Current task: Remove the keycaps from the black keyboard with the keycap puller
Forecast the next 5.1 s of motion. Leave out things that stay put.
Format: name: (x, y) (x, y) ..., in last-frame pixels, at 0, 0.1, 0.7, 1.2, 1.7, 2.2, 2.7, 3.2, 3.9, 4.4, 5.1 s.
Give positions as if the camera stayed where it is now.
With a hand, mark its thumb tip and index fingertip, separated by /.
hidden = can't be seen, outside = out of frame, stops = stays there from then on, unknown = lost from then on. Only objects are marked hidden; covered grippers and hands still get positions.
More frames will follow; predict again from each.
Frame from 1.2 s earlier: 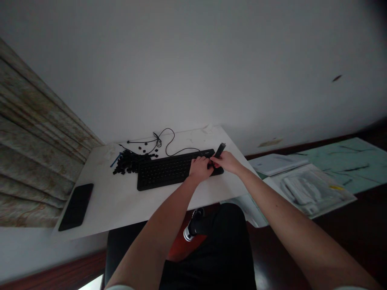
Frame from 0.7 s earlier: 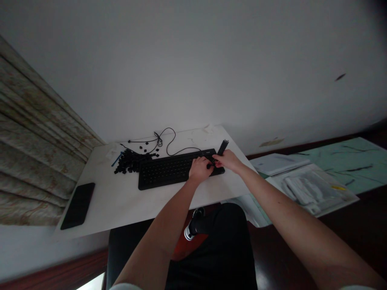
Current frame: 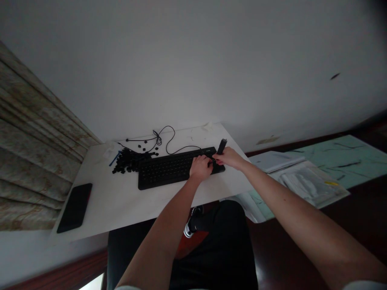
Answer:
black keycap puller: (220, 149) (219, 148) (218, 149) (217, 148) (218, 148) (219, 148) (217, 151) (221, 154) (219, 153) (219, 151) (220, 130)
right hand: (212, 158)/(214, 158) (211, 157)/(213, 158) (210, 157)/(211, 158) (210, 157)/(211, 158) (210, 155)/(210, 157) (211, 156)/(213, 158) (209, 158)/(210, 160) (212, 159)/(212, 159) (211, 157)/(212, 160) (211, 157)/(211, 160) (211, 141)/(215, 143)

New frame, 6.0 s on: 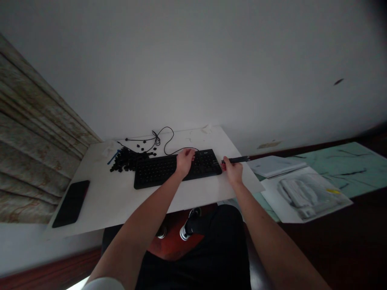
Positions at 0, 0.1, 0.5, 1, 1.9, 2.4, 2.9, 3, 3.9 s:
black keycap puller: (235, 160) (234, 160) (234, 160) (236, 160) (234, 157) (218, 153) (220, 154) (220, 154) hidden
black keycap: (193, 153) (178, 150) (149, 153) hidden hidden hidden hidden hidden hidden
left hand: (192, 150)/(194, 151) (180, 147)/(179, 153) (151, 154)/(149, 156) (200, 164)/(202, 158) (213, 169)/(211, 162) (211, 168)/(210, 164) stops
right hand: (223, 157)/(222, 163) (223, 157)/(222, 163) (223, 157)/(222, 163) (225, 156)/(224, 162) (221, 156)/(221, 160) (209, 161)/(213, 162) stops

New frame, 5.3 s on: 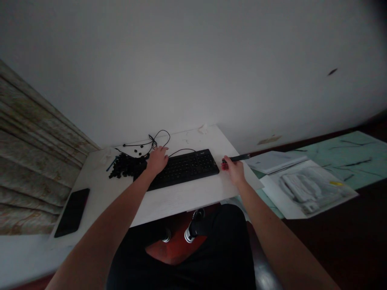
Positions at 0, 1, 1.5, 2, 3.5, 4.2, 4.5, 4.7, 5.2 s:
black keycap puller: (236, 159) (227, 157) (221, 153) (219, 154) (223, 153) (222, 153) (220, 154) (220, 154) (222, 137)
left hand: (167, 157)/(169, 150) (215, 172)/(210, 166) (216, 171)/(211, 165) (217, 171)/(213, 164) (212, 166)/(211, 166) (217, 171)/(213, 166) stops
right hand: (224, 156)/(223, 160) (216, 160)/(218, 161) (211, 160)/(213, 162) (210, 162)/(213, 162) (214, 158)/(216, 162) (212, 160)/(215, 162) (211, 161)/(214, 165) (212, 161)/(214, 166) (212, 148)/(215, 148)

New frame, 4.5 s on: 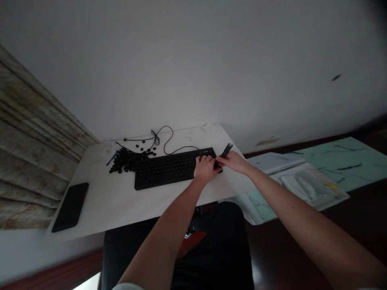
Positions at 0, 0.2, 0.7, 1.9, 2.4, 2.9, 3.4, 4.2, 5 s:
black keycap puller: (225, 153) (224, 152) (228, 135) (245, 161) stops
black keycap: hidden hidden hidden hidden hidden hidden hidden (217, 156) (185, 136)
left hand: (221, 169)/(216, 163) (222, 170)/(216, 163) (222, 169)/(217, 164) (160, 143)/(162, 143) (186, 152)/(188, 150) (216, 163)/(215, 166) (217, 165)/(217, 167) (216, 156)/(219, 157) (186, 134)/(186, 133)
right hand: (215, 159)/(217, 163) (216, 159)/(218, 165) (217, 147)/(221, 147) (235, 156)/(232, 159) stops

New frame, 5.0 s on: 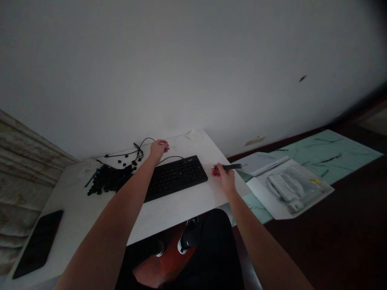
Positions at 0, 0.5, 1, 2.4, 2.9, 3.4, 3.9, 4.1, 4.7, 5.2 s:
black keycap puller: (229, 168) (229, 167) (229, 168) (127, 187) (136, 186) (126, 190) (117, 192) (115, 194) (116, 193) (121, 194)
black keycap: (167, 147) (156, 151) hidden hidden hidden hidden hidden hidden hidden hidden
left hand: (168, 145)/(168, 144) (157, 153)/(159, 151) (115, 203)/(116, 198) (116, 214)/(119, 208) (120, 212)/(122, 205) (121, 210)/(123, 204) (121, 212)/(124, 207) stops
right hand: (217, 164)/(215, 167) (217, 164)/(216, 167) (217, 163)/(216, 166) (116, 194)/(127, 197) (124, 195)/(131, 201) (117, 199)/(122, 203) (116, 203)/(118, 205) (114, 205)/(116, 207) (115, 205)/(117, 207) (117, 204)/(118, 207)

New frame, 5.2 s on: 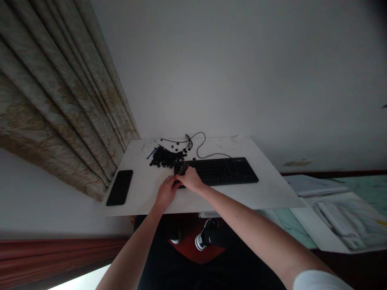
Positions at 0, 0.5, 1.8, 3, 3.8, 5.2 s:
black keycap puller: (183, 170) (182, 169) (264, 177) hidden (190, 167) (189, 169)
black keycap: hidden hidden (165, 186) (164, 169) stops
left hand: (178, 184)/(181, 181) (179, 184)/(181, 180) (167, 189)/(168, 185) (178, 184)/(182, 178) (180, 183)/(182, 178) (183, 183)/(184, 181)
right hand: (178, 177)/(179, 179) (178, 178)/(179, 180) (257, 168)/(254, 171) unknown

